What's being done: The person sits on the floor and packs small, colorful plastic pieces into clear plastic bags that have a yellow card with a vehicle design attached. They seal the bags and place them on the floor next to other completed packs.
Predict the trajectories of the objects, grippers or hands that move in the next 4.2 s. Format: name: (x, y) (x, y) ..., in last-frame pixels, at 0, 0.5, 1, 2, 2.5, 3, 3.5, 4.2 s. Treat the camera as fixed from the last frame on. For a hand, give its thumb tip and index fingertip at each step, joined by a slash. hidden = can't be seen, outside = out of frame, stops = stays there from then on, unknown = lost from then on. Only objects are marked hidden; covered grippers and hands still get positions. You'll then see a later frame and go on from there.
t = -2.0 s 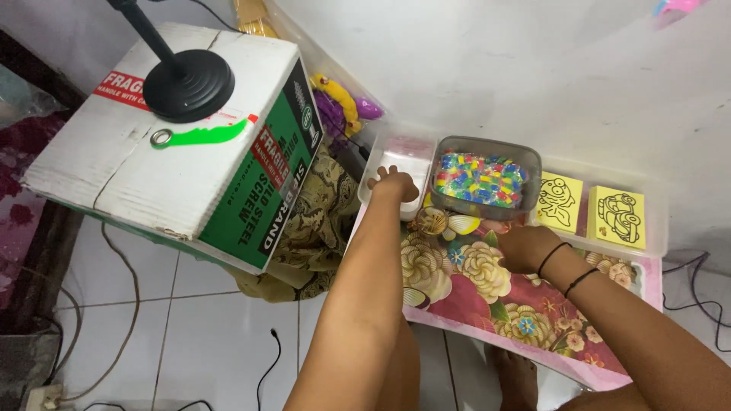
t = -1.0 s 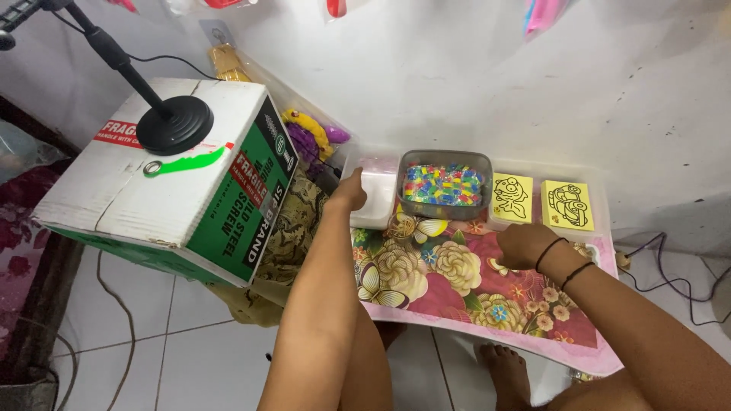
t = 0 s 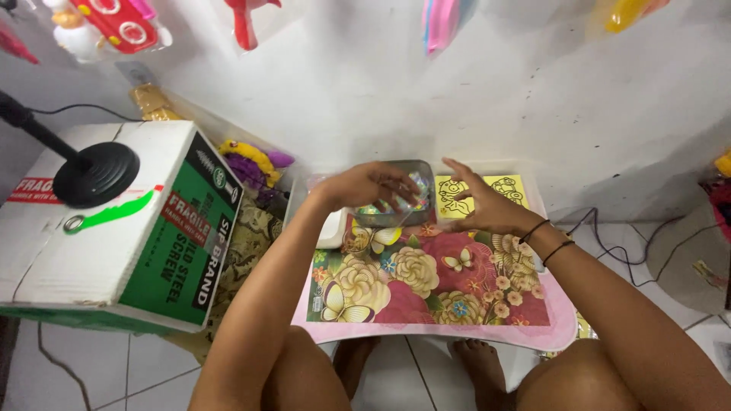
clear plastic bag: (400, 203) (417, 220) (415, 229) (406, 228) (405, 230) (408, 229) (408, 226) (418, 231)
left hand: (388, 196)/(414, 192) (395, 212)/(415, 198) (406, 233)/(408, 223) (400, 224)/(398, 226) (411, 223)/(412, 224) (409, 242)/(416, 215) (401, 232)/(413, 211) (399, 233)/(411, 211)
right hand: (438, 224)/(443, 153) (447, 218)/(444, 214) (447, 210)/(441, 209) (446, 209)/(442, 205) (434, 215)/(420, 220) (440, 197)/(424, 225) (446, 185)/(417, 208) (488, 213)/(483, 210)

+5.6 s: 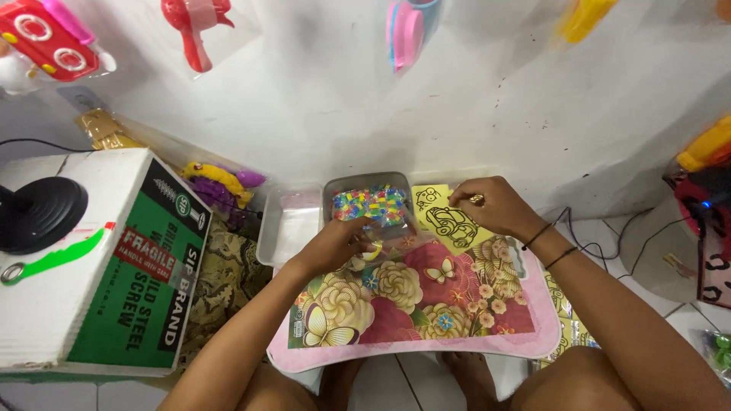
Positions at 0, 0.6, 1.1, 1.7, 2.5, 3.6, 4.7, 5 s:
clear plastic bag: (391, 236) (386, 241) (390, 248) (398, 255) (410, 252) (406, 246) stops
yellow card with car drawing: (453, 224) (444, 222) (438, 241) (434, 255) (421, 254) (404, 247) (393, 249) (390, 250)
left hand: (370, 246)/(376, 225) (365, 247)/(377, 228) (374, 258)/(383, 234) (382, 256)/(399, 237) (384, 247)/(386, 245) (373, 256)/(382, 242) stops
right hand: (464, 204)/(453, 206) (448, 211)/(441, 182) (435, 230)/(427, 212) (423, 244)/(415, 240) (412, 237)/(420, 234) (429, 240)/(422, 230) (422, 235)/(422, 233) (418, 236)/(422, 234)

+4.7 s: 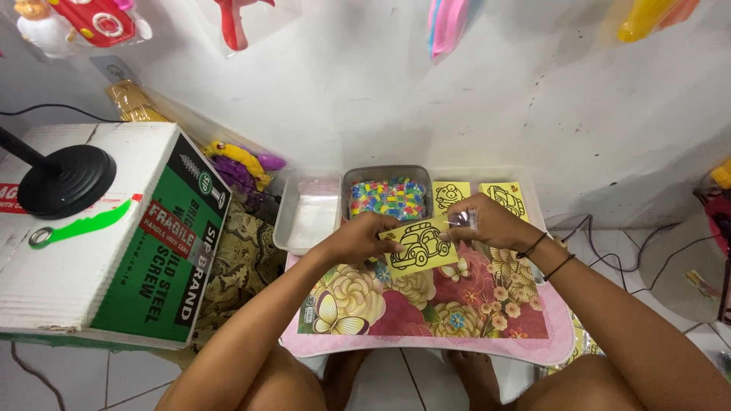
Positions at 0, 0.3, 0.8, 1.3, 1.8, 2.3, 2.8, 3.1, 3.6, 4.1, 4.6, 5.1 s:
clear plastic bag: (426, 242) (426, 243) (424, 243) (426, 245) (426, 245) (426, 240) (425, 219) (396, 181) (384, 181) (378, 184) (377, 190) (378, 191)
yellow card with car drawing: (419, 245) (417, 246) (414, 246) (413, 249) (415, 249) (414, 244) (410, 221) (383, 184) (371, 186) (366, 189) (365, 194) (366, 195)
left hand: (397, 251)/(403, 240) (398, 254)/(404, 242) (400, 252)/(408, 239) (401, 257)/(408, 244) (401, 256)/(409, 241) (404, 243)/(408, 226) (394, 230)/(393, 220) (371, 196)/(368, 190) (360, 193)/(358, 193) (351, 202)/(352, 198) (354, 205)/(353, 202) (354, 206)/(353, 204)
right hand: (447, 234)/(447, 233) (444, 235)/(448, 233) (437, 236)/(449, 233) (436, 237)/(440, 237) (435, 237)/(446, 239) (439, 232)/(442, 231) (441, 212)/(445, 217) (452, 173)/(447, 185) (401, 217)/(409, 221) (377, 220)/(391, 227) (388, 231)/(390, 216) (389, 228)/(392, 220)

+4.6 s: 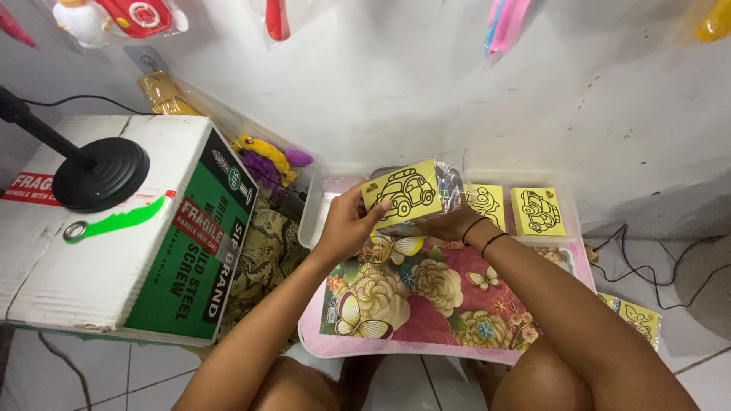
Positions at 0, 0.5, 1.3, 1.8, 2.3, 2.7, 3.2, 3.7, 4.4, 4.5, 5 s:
clear plastic bag: (415, 190) (416, 191) (417, 195) (434, 204) (473, 221) (479, 221) (477, 225) (480, 235) stops
yellow card with car drawing: (402, 193) (403, 194) (402, 198) (415, 205) (452, 221) (461, 220) (460, 226) (464, 237) stops
bunch of small colorful plastic pieces: hidden hidden (453, 188) (496, 198) (504, 209) (498, 209) (496, 211) (475, 220) (464, 222) (462, 221) (456, 218)
left hand: (389, 205)/(388, 201) (391, 205)/(389, 203) (389, 208)/(385, 204) (400, 211)/(396, 208) (433, 226)/(432, 220) (442, 228)/(442, 219) (440, 234)/(441, 224) (440, 236)/(442, 235) (438, 232)/(440, 234) (439, 237)/(442, 233) (426, 235)/(428, 231)
right hand: (416, 230)/(417, 214) (417, 227)/(419, 218) (453, 208)/(450, 200) (513, 189)/(513, 169) (516, 206)/(518, 181) (506, 208)/(514, 183) (501, 213)/(498, 216) (479, 212)/(497, 220) (485, 227)/(480, 220) (483, 223)/(484, 219) (479, 222)/(479, 221)

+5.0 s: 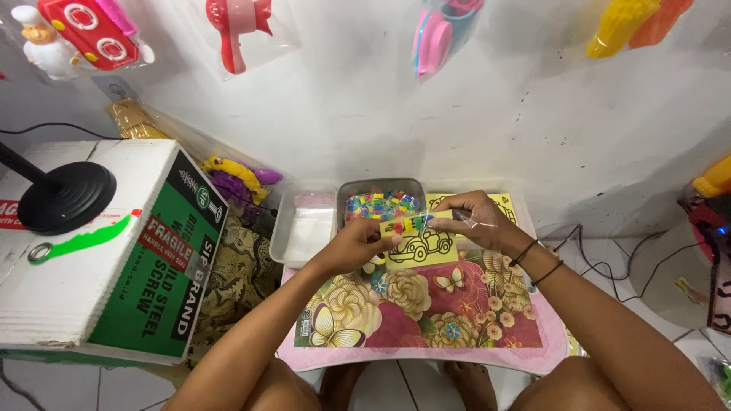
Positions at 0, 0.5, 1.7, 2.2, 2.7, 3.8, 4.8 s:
clear plastic bag: (432, 237) (434, 239) (435, 239) (434, 240) (427, 227) (425, 230) (381, 196)
yellow card with car drawing: (419, 240) (421, 241) (421, 241) (420, 242) (412, 231) (410, 232) (371, 202)
bunch of small colorful plastic pieces: (413, 224) (410, 225) (407, 225) (406, 225) (399, 216) (397, 215) (353, 188)
left hand: (388, 242)/(391, 238) (391, 245)/(395, 243) (389, 241)/(395, 238) (390, 244)/(395, 242) (385, 233)/(389, 231) (389, 231)/(390, 231) (351, 199)/(355, 205)
right hand: (432, 225)/(432, 225) (429, 225)/(439, 227) (430, 224)/(433, 223) (426, 225)/(430, 226) (427, 233)/(446, 237) (431, 235)/(453, 234) (379, 250)/(380, 249)

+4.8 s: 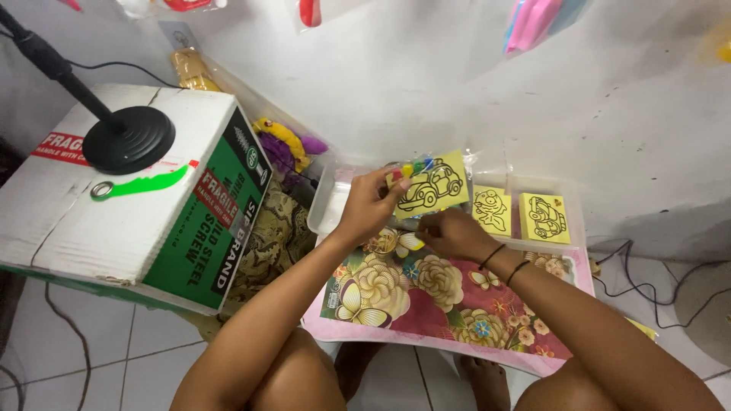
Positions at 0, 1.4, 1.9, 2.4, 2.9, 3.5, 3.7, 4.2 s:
clear plastic bag: (441, 180) (429, 189) (430, 191) (433, 192) (435, 192) (444, 192) (448, 195) (460, 199)
yellow card with car drawing: (429, 185) (417, 192) (418, 194) (421, 196) (424, 195) (432, 195) (437, 197) (446, 201)
bunch of small colorful plastic pieces: (412, 168) (404, 176) (405, 178) (406, 178) (410, 177) (418, 177) (421, 179) (433, 183)
left hand: (409, 179)/(411, 186) (397, 191)/(399, 189) (399, 192)/(401, 189) (401, 192)/(400, 193) (405, 192)/(403, 194) (414, 193)/(411, 197) (417, 194)/(414, 200) (427, 196)/(424, 202)
right hand: (422, 236)/(422, 234) (395, 253)/(387, 245) (398, 255)/(389, 248) (397, 254)/(395, 248) (407, 244)/(410, 245) (430, 236)/(427, 239) (444, 245)/(440, 250) (475, 265)/(472, 265)

